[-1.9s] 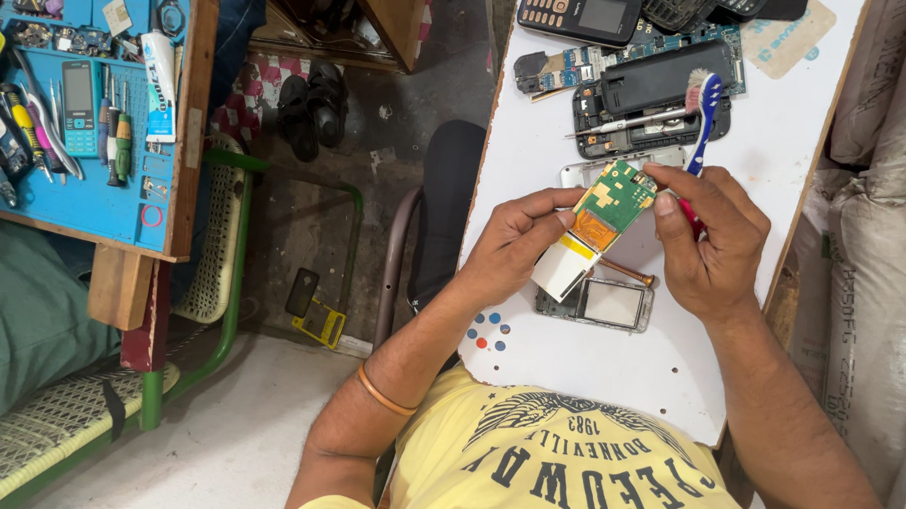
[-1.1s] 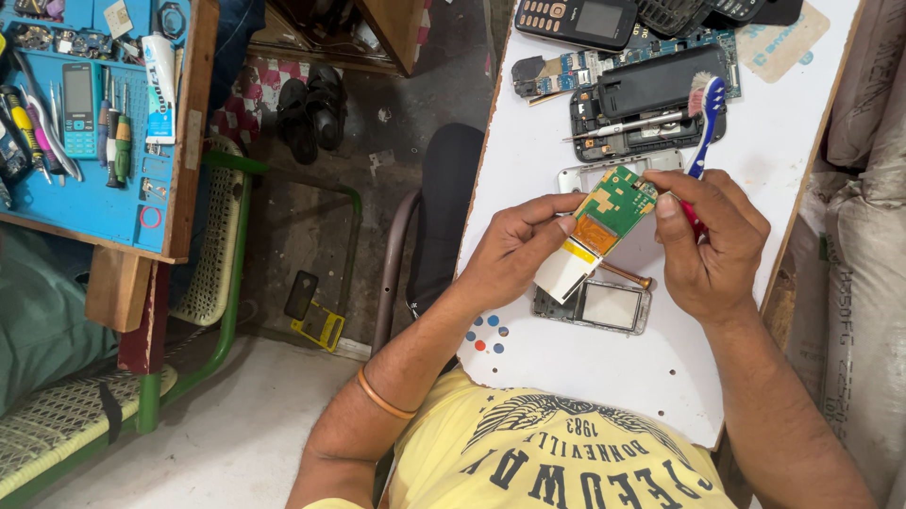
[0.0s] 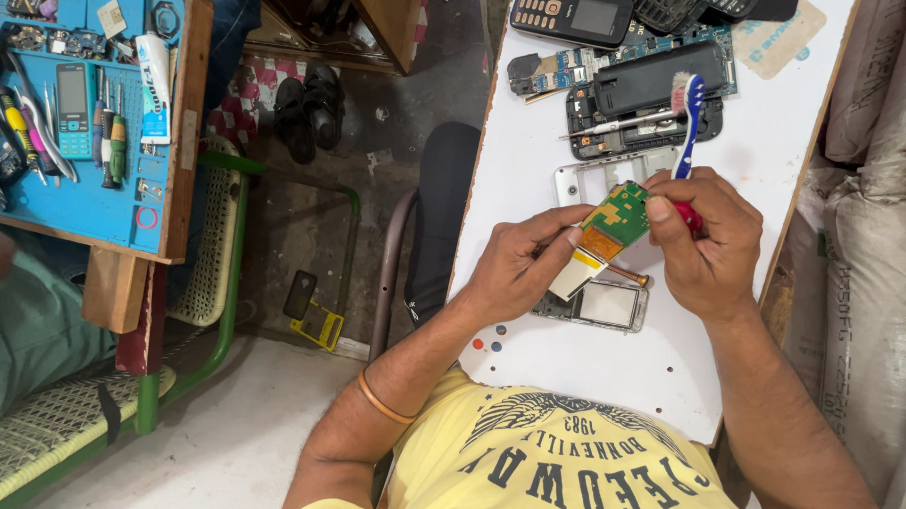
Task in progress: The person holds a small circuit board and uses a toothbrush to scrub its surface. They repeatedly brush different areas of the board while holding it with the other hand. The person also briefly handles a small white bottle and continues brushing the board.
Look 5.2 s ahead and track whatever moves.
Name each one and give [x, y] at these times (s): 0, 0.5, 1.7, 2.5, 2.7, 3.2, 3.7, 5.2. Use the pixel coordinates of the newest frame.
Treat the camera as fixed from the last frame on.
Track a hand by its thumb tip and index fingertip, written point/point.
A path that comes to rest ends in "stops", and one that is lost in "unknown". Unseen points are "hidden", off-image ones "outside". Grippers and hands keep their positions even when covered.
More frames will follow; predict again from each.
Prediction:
green circuit board with white display: [600, 240] [604, 245] [592, 239] [587, 201] [581, 192] [568, 181] [567, 184] [581, 191]
blue and pink toothbrush: [684, 163] [689, 162] [673, 166] [688, 169] [681, 166] [670, 168] [668, 173] [661, 176]
left hand: [574, 233]/[592, 211] [578, 237]/[595, 213] [567, 225]/[590, 208] [560, 206]/[576, 179] [545, 196]/[563, 167] [534, 193]/[549, 169] [535, 190]/[550, 167] [516, 205]/[522, 138]
right hand: [650, 201]/[649, 197] [659, 198]/[654, 204] [663, 200]/[644, 198] [657, 207]/[650, 201] [646, 205]/[641, 196] [634, 209]/[632, 196] [632, 214]/[633, 198] [652, 218]/[648, 219]

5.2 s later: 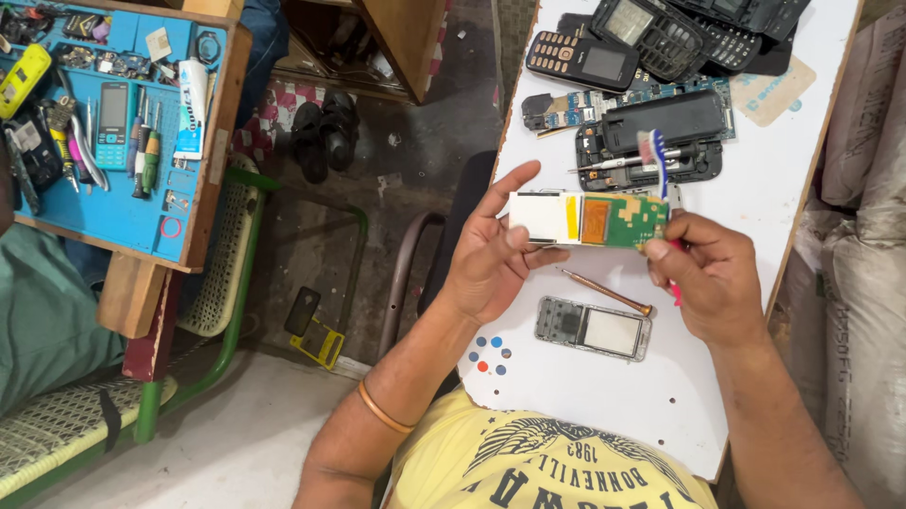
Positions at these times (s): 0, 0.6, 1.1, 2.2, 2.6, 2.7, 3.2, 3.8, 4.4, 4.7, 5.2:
green circuit board with white display: [589, 221] [574, 221] [588, 233] [594, 231] [595, 229] [595, 229] [592, 235] [602, 245] [605, 249] [582, 218] [577, 214]
blue and pink toothbrush: [664, 209] [654, 215] [634, 218] [641, 210] [639, 211] [640, 211] [638, 215] [653, 206] [655, 207] [666, 200] [636, 219]
left hand: [529, 230]/[535, 169] [562, 235]/[520, 155] [577, 249]/[548, 165] [565, 239]/[545, 161] [564, 236]/[550, 167] [563, 236]/[552, 169] [568, 238]/[564, 183] [577, 248]/[579, 196] [580, 255]/[581, 202] [557, 229]/[551, 176] [549, 219]/[547, 171]
right hand: [654, 248]/[650, 249] [635, 251]/[626, 244] [615, 256]/[616, 246] [626, 248]/[623, 246] [628, 250]/[622, 245] [628, 250]/[622, 245] [624, 253]/[620, 247] [631, 245]/[633, 240] [635, 240]/[633, 242] [640, 234]/[634, 228] [616, 256]/[615, 245]

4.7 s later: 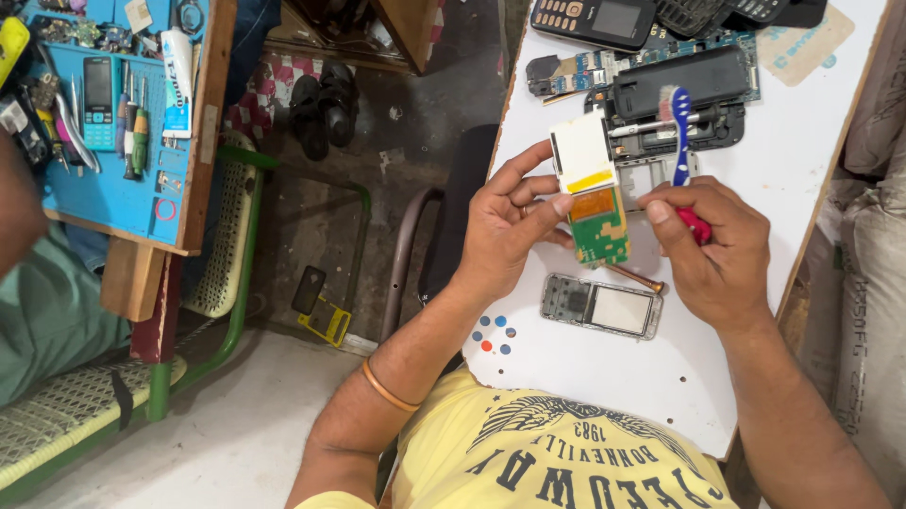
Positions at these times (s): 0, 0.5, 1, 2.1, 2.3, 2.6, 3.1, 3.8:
green circuit board with white display: [590, 191] [585, 187] [595, 185] [587, 172] [590, 171] stops
blue and pink toothbrush: [681, 170] [648, 191] [652, 191] [660, 191] [664, 192] [664, 192] [659, 195] [656, 200]
right hand: [652, 207]/[646, 201] [626, 231]/[625, 219] [626, 232]/[627, 221] [613, 257]/[629, 217] [614, 255]/[631, 218] [616, 250]/[632, 217] [600, 261]/[629, 219] [591, 261]/[625, 214]

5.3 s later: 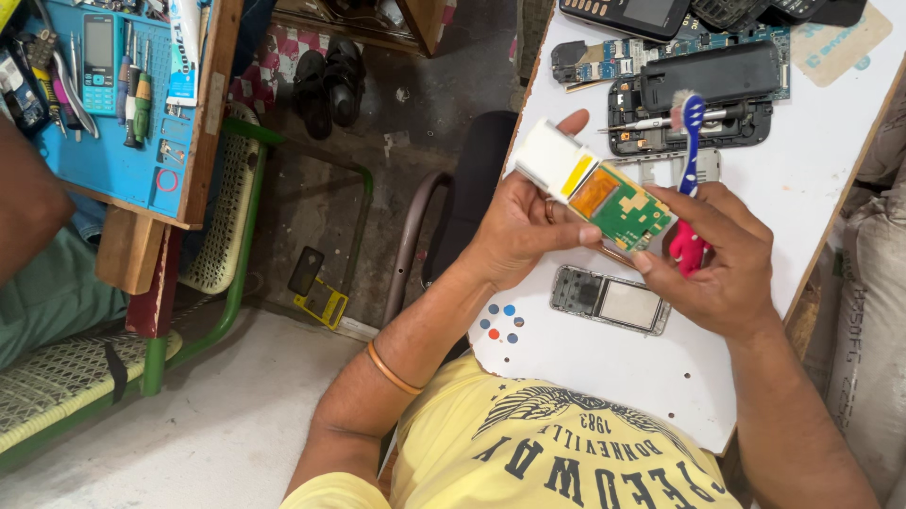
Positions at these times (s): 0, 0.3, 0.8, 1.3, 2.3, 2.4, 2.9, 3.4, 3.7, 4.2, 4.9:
green circuit board with white display: [595, 189] [586, 201] [607, 205] [600, 191] [605, 207] [611, 214] [606, 209] [598, 200] [608, 215] [601, 205] [601, 203]
blue and pink toothbrush: [688, 184] [711, 172] [729, 160] [725, 233] [663, 276] [682, 261] [646, 253] [692, 253] [659, 251] [667, 257] [660, 274]
left hand: [592, 233]/[580, 125] [603, 242]/[591, 163] [610, 246]/[601, 175] [609, 230]/[593, 161] [614, 247]/[608, 180] [615, 252]/[612, 184] [614, 245]/[610, 177] [605, 237]/[598, 173] [610, 249]/[607, 181] [611, 243]/[604, 178] [610, 239]/[603, 175]
right hand: [636, 255]/[656, 191] [645, 243]/[674, 176] [669, 228]/[692, 173] [687, 269]/[739, 202] [667, 295]/[669, 246] [677, 284]/[682, 234] [647, 276]/[646, 228] [679, 277]/[688, 230] [656, 275]/[659, 223] [664, 274]/[668, 227] [665, 297]/[664, 251]

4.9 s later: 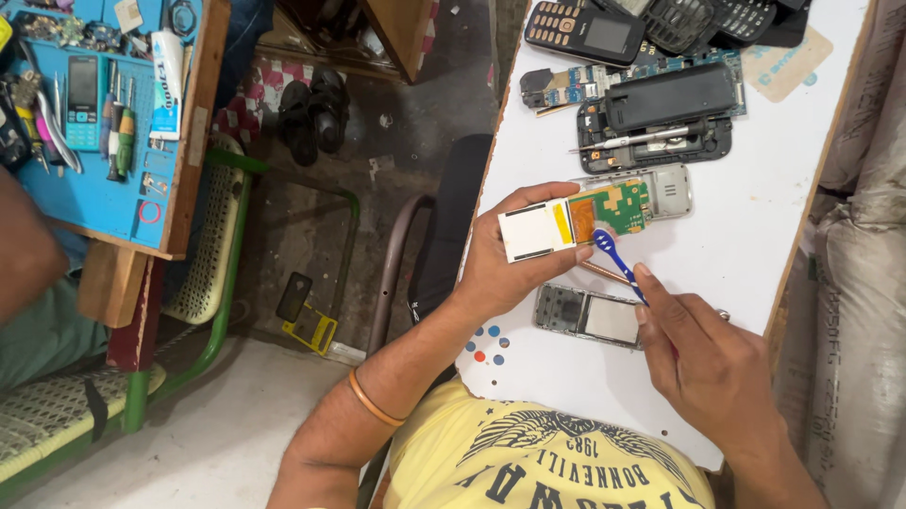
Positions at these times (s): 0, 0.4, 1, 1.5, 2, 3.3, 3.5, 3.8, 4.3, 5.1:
blue and pink toothbrush: [637, 288] [635, 255] [638, 315] [628, 282] [631, 273] [705, 301] [677, 294] [677, 285] [703, 285] [675, 303]
right hand: [643, 310]/[639, 266] [642, 282]/[640, 238] [655, 319]/[627, 285] [640, 294]/[632, 260] [640, 293]/[635, 256] [698, 315]/[717, 285] [677, 309]/[688, 276] [676, 303]/[684, 267] [703, 308]/[719, 266] [687, 320]/[677, 277]

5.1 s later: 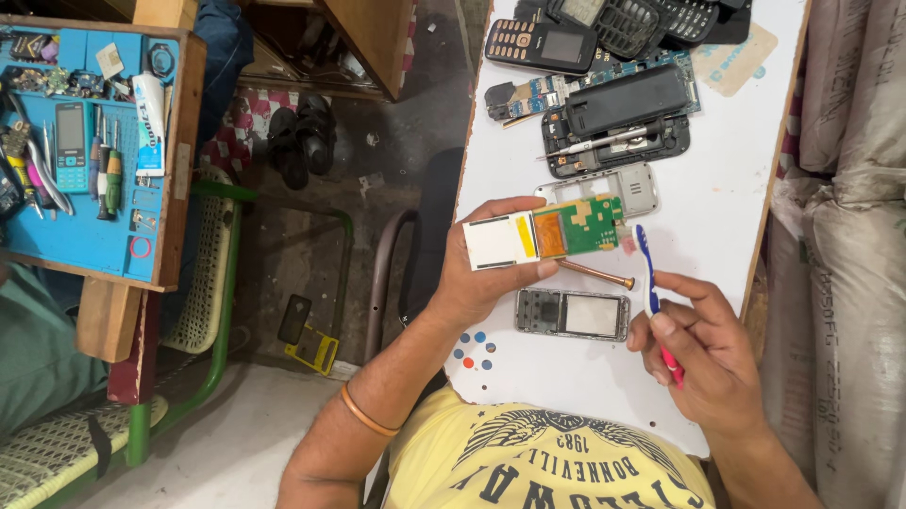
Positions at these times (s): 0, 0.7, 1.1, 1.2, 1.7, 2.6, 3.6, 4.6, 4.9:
green circuit board with white display: [545, 233] [543, 235] [540, 240] [534, 240] [520, 223] stops
blue and pink toothbrush: [653, 303] [661, 305] [657, 312] [650, 320] [647, 300] [644, 305] [619, 293] [621, 291] [629, 288]
left hand: [550, 269]/[541, 209] [544, 270]/[538, 206] [531, 270]/[537, 211] [523, 267]/[532, 208] [505, 247]/[522, 197] [505, 247]/[521, 197] [507, 250]/[524, 198] stops
right hand: [665, 318]/[653, 277] [675, 325]/[664, 283] [666, 335]/[656, 292] [659, 341]/[652, 298] [652, 325]/[653, 282] [645, 327]/[644, 288] [626, 317]/[619, 282] [626, 313]/[625, 275] [633, 308]/[631, 270]

